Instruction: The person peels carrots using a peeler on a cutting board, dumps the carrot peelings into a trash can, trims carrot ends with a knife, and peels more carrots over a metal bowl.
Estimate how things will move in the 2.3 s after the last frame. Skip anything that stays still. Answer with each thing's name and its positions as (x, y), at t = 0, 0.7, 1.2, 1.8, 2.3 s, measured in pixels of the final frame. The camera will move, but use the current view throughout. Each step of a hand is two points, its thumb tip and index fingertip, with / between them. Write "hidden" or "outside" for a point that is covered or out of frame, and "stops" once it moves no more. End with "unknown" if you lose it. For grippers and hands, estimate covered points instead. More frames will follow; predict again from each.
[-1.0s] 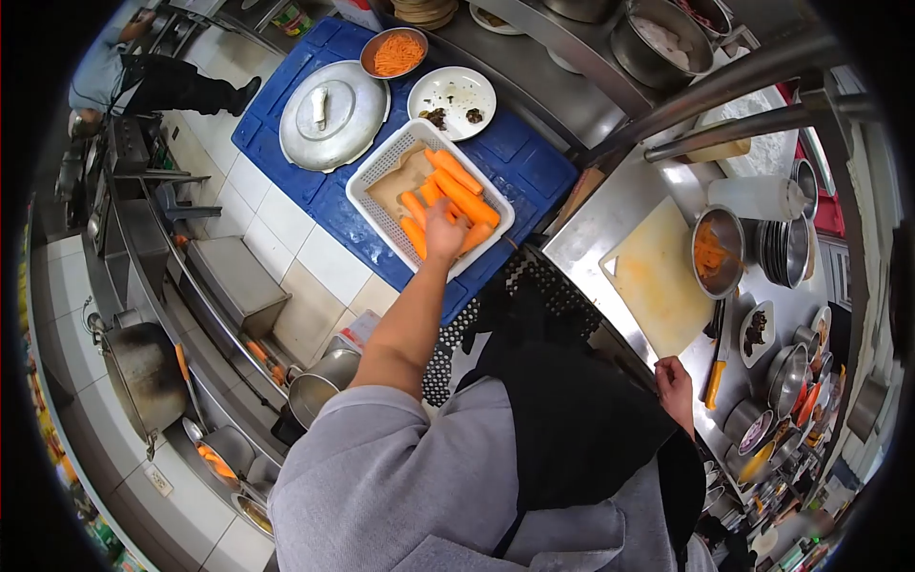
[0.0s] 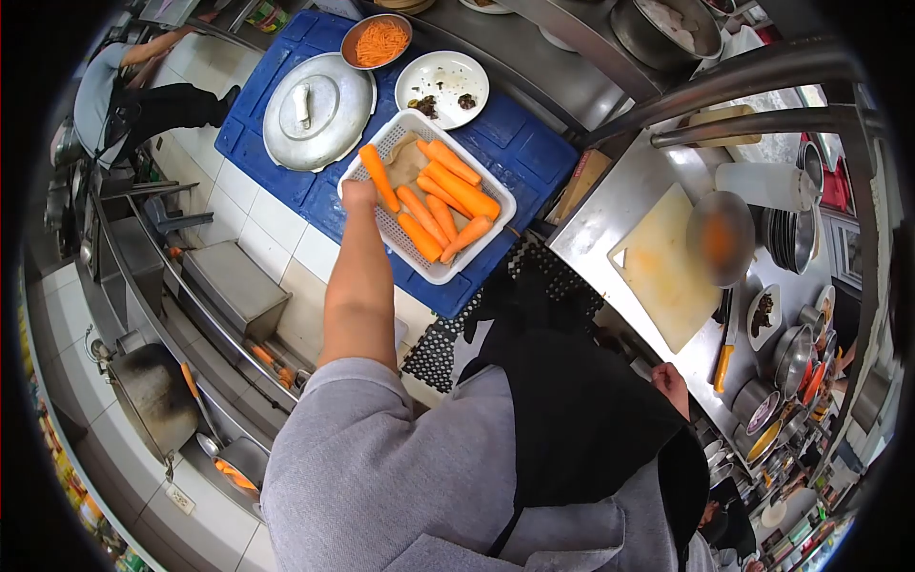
long slender peeled carrot: (379, 177) (401, 175) stops
short thick peeled carrot: (419, 237) (424, 211) (428, 194) (385, 169) (385, 169)
left hand: (370, 185)/(364, 187) (433, 226)/(407, 223) (435, 208)/(414, 196) (479, 189)/(462, 198) (478, 186)/(439, 200)
right hand: (656, 372)/(654, 374) (647, 382)/(647, 383) (647, 391)/(647, 389) (637, 393)/(638, 392) (638, 398)/(635, 396)

